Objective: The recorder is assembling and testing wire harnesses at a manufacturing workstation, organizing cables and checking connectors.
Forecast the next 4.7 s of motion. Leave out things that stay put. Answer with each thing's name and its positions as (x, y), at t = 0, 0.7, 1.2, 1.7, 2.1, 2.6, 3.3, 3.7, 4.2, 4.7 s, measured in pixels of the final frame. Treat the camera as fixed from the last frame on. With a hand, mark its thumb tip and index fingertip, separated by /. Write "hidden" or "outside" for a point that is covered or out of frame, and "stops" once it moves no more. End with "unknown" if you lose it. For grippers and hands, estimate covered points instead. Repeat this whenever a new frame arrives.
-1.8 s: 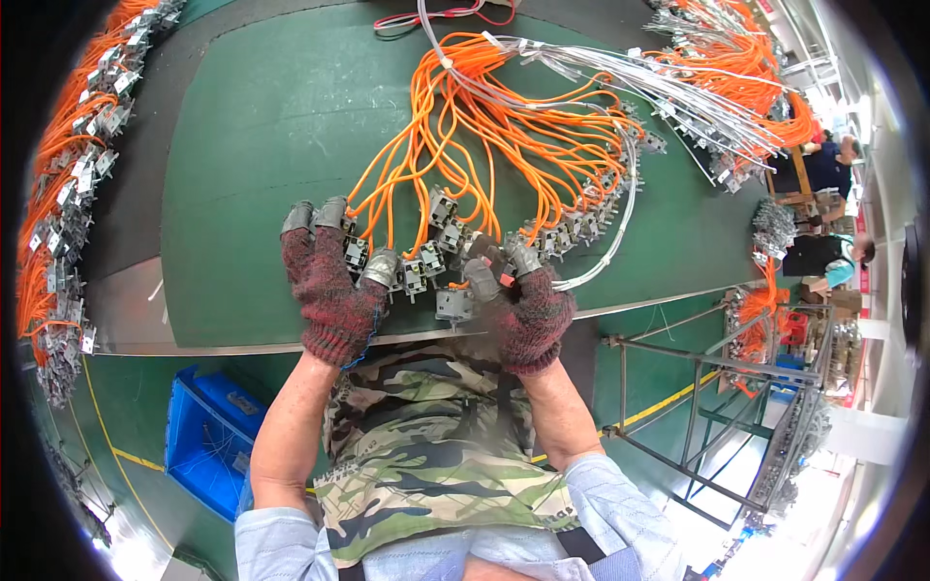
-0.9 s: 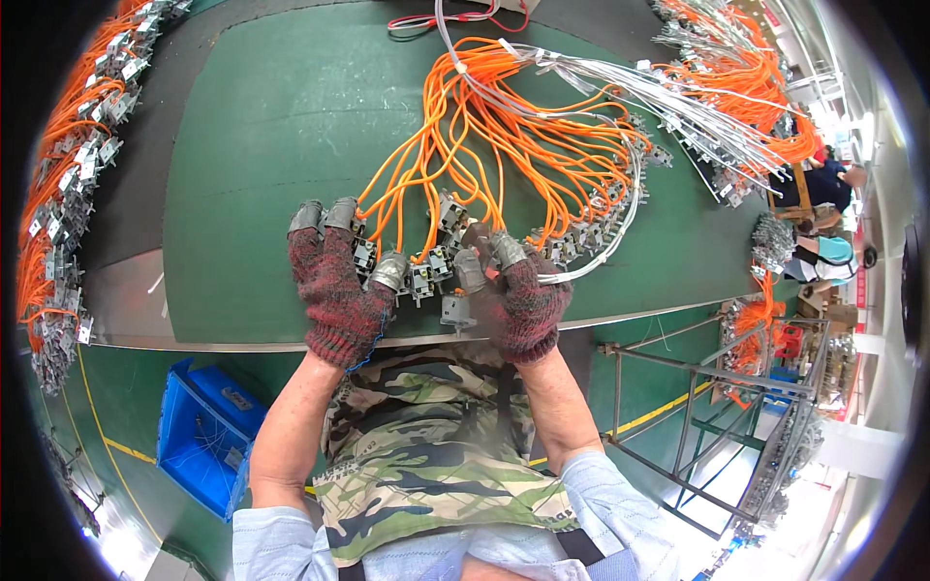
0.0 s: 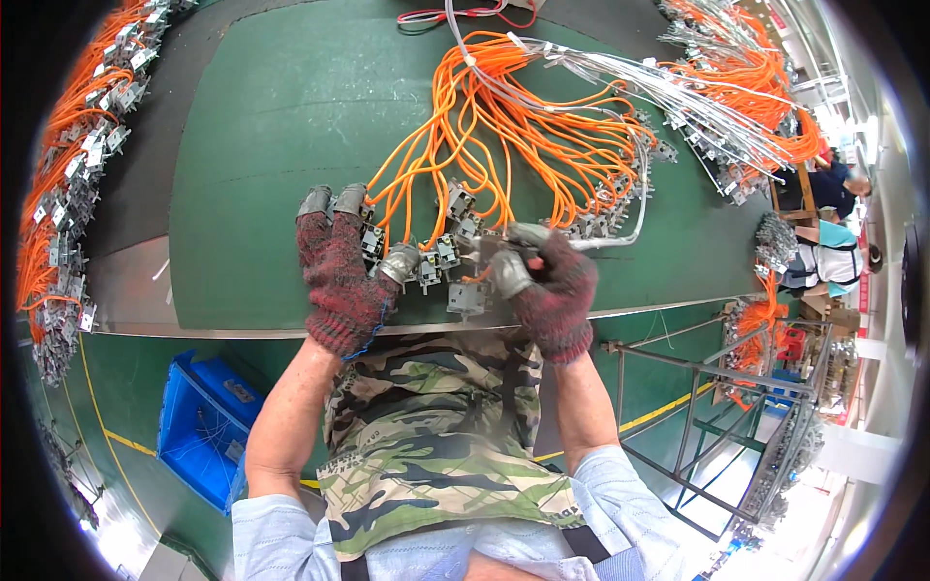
orange wire harness bundle: (509, 122) (511, 128) (509, 126) (539, 125) (540, 127) (539, 124) (533, 125) stops
gray test lead with clips: (644, 174) (647, 197) (647, 200) (663, 169) (661, 174) (658, 162) (652, 155) (654, 154) (649, 153) (648, 149)
left hand: (400, 254)/(358, 190) (357, 313)/(360, 209) (384, 310)/(371, 214) (461, 308)/(440, 221) (468, 312)/(442, 222) (472, 311)/(444, 221) (474, 312)/(448, 225) (471, 309)/(450, 227) (465, 308)/(421, 218) (469, 308)/(424, 220)
right hand: (502, 257)/(512, 228) (515, 310)/(529, 285) (528, 313)/(534, 285) (567, 266)/(577, 244) (555, 265)/(561, 246) (539, 257)/(543, 236) (528, 274)/(531, 250) (513, 289)/(516, 260) (518, 269)/(536, 237) (502, 254)/(528, 231)

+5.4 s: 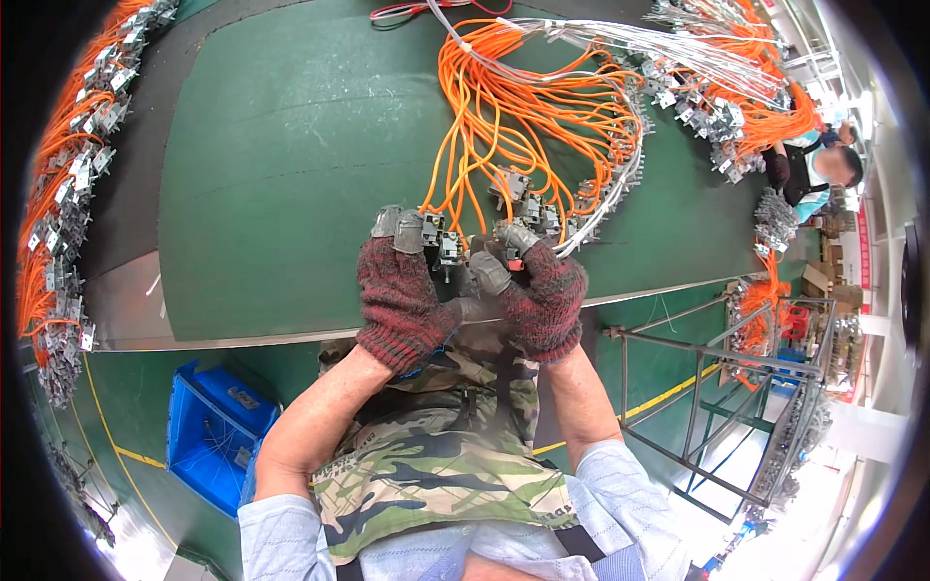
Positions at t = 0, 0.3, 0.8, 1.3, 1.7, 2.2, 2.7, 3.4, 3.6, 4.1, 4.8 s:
orange wire harness bundle: (516, 116) (516, 116) (510, 115) (514, 114) (511, 112) (507, 111) (516, 111) (520, 111) (523, 109) (554, 101) (515, 112)
gray test lead with clips: (641, 134) (640, 133) (633, 127) (644, 134) (645, 133) (630, 118) (652, 137) (658, 101) (541, 160) (629, 139) (821, 113)
left hand: (472, 307)/(407, 217) (470, 305)/(405, 216) (456, 293)/(408, 217) (409, 255)/(409, 195) (421, 251)/(412, 213) (422, 249)/(414, 215) (414, 250)/(409, 219) (413, 241)/(405, 212) (421, 257)/(427, 225) (507, 143)/(521, 125) (579, 119)/(584, 102)
right hand: (477, 267)/(501, 235) (479, 261)/(506, 226) (453, 268)/(476, 235) (455, 265)/(480, 232) (452, 267)/(476, 235) (440, 255)/(465, 220) (432, 253)/(451, 226) (652, 156)/(664, 147) (353, 357)/(341, 334) (637, 417)/(644, 391) (829, 193)/(822, 183)

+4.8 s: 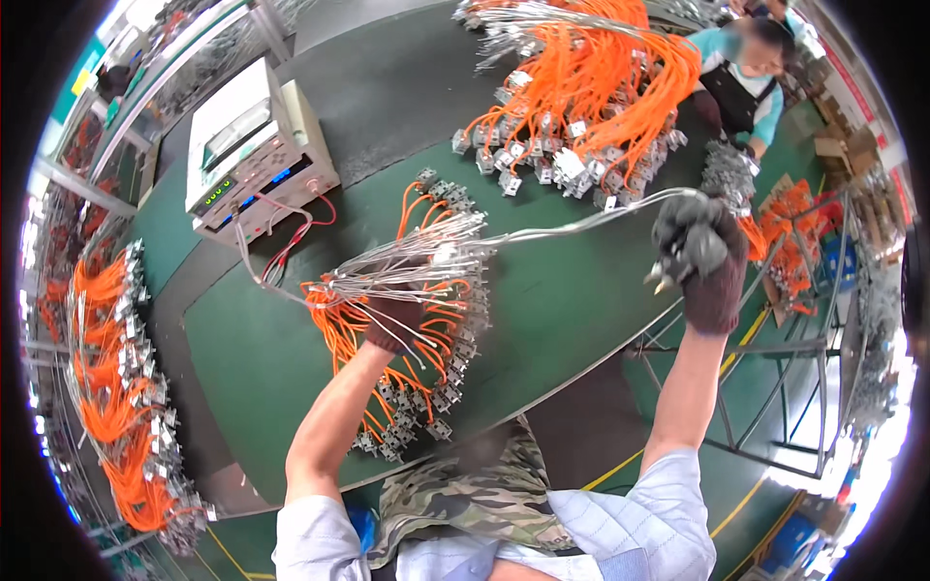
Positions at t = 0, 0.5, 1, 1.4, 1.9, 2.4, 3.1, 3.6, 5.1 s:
orange wire harness bundle: (381, 308) (365, 310) (370, 308) (370, 308) (362, 316) (356, 304) (379, 331) (403, 275) outside
gray test lead with clips: (545, 232) (508, 236) (355, 390) (212, 385) (238, 340) stops
left hand: (424, 286)/(425, 263) (474, 292)/(472, 254) (481, 402)/(496, 376) (213, 384)/(217, 376) (287, 385)/(280, 357) (311, 372)/(279, 321) (448, 438)/(349, 334) (441, 299)/(375, 255) (435, 336)/(412, 304)
right hand: (693, 234)/(682, 220) (772, 295)/(757, 273) (752, 401)/(741, 378) (354, 411)/(339, 386) (359, 313)/(358, 301) (372, 237)/(360, 238) (371, 129)/(321, 188) (439, 260)/(441, 213) outside

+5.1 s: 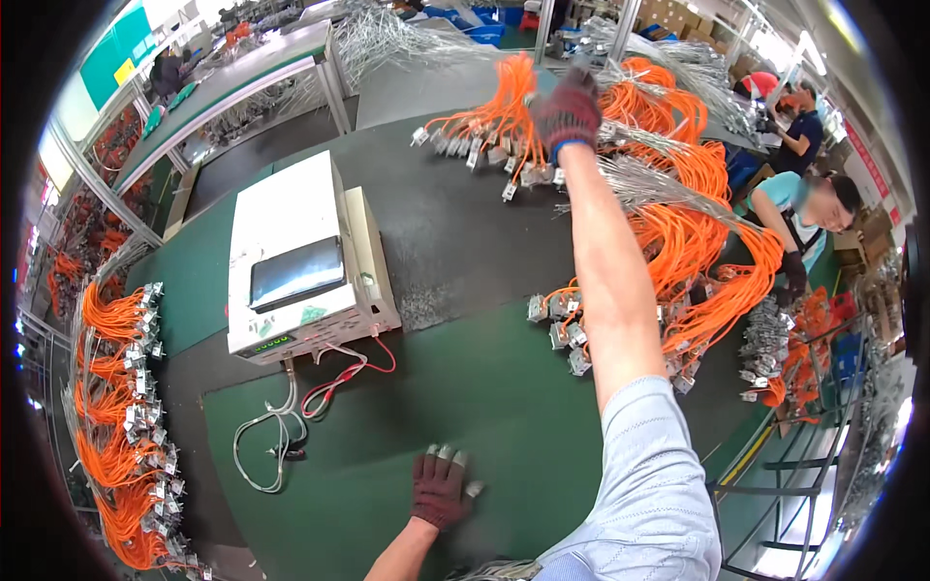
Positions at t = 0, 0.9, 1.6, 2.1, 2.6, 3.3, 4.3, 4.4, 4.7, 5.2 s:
orange wire harness bundle: (511, 105) (493, 103) stops
orange wire harness bundle: hidden (133, 532) (133, 532) (133, 532) (133, 536) (161, 512) (210, 555) (209, 555) (201, 562) outside
left hand: (480, 486)/(464, 456) (484, 472)/(472, 452) (216, 570)/(207, 569) (128, 558)/(134, 551) (106, 511)/(111, 498) (132, 507)/(134, 497) outside/(190, 562) outside/(189, 564) outside unknown
right hand: (531, 94)/(580, 62) (423, 440)/(413, 419) (226, 528)/(228, 519) (141, 512)/(146, 505) (105, 499)/(101, 488) (108, 470)/(112, 464) (205, 580)/(198, 559) (204, 579)/(198, 560) outside/(169, 542) (199, 563)/(190, 539)

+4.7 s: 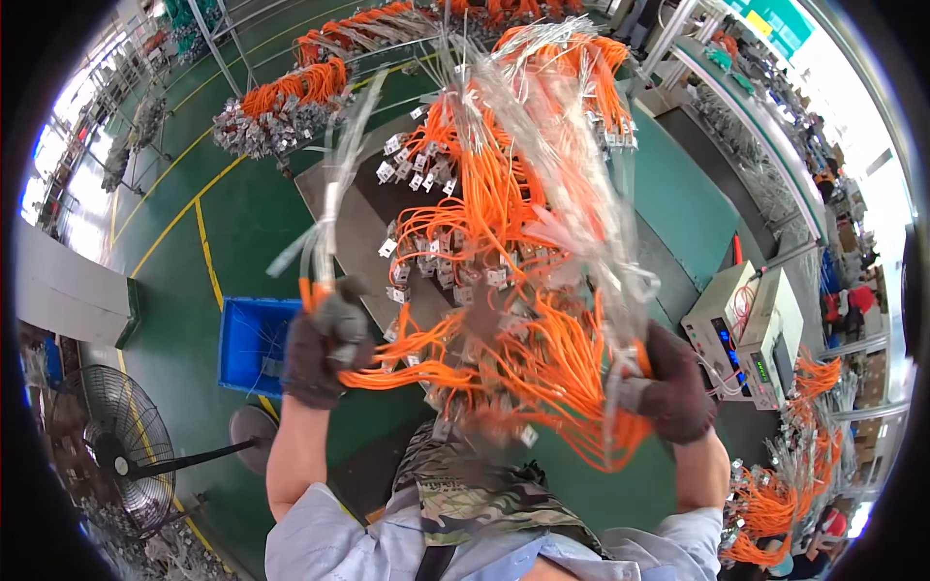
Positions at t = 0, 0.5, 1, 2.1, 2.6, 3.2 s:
orange wire harness bundle: (589, 370) (638, 451) (654, 454) (652, 451) (662, 490) (640, 496)
small orange wire harness bundle: (356, 363) (335, 352) (381, 352) (469, 269) (518, 304) (518, 304)
left hand: (326, 310)/(361, 284) (269, 280)/(311, 261) (361, 269)/(374, 255) (473, 181)/(440, 131) (743, 467)/(733, 455) (706, 479)/(690, 481)
right hand: (608, 389)/(608, 324) (724, 432)/(709, 400) (718, 458)/(713, 442) (701, 450)/(701, 436) (684, 504)/(688, 472) (739, 487)/(731, 468)

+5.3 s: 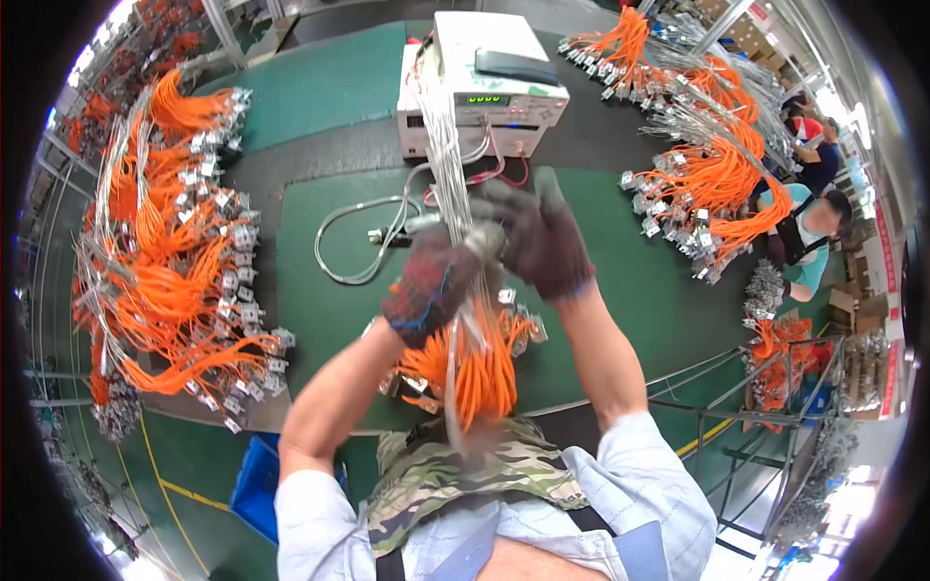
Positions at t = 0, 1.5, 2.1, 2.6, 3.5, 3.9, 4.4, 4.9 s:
orange wire harness bundle: (468, 341) (616, 325) (616, 268) (538, 281) (514, 290) (506, 283) (504, 283) (515, 267)
left hand: (502, 250)/(496, 249) (521, 329)/(523, 282) (385, 270)/(371, 243) (523, 290)/(518, 254) (483, 338)/(467, 300) (489, 386)/(507, 352) (498, 402)/(505, 366) (469, 260)/(438, 239)
right hand: (518, 205)/(484, 193) (741, 302)/(733, 281) (536, 283)/(513, 257) (441, 290)/(445, 278) (535, 402)/(554, 380) (515, 395)/(529, 377) (494, 400)/(515, 374) (496, 403)/(498, 384)

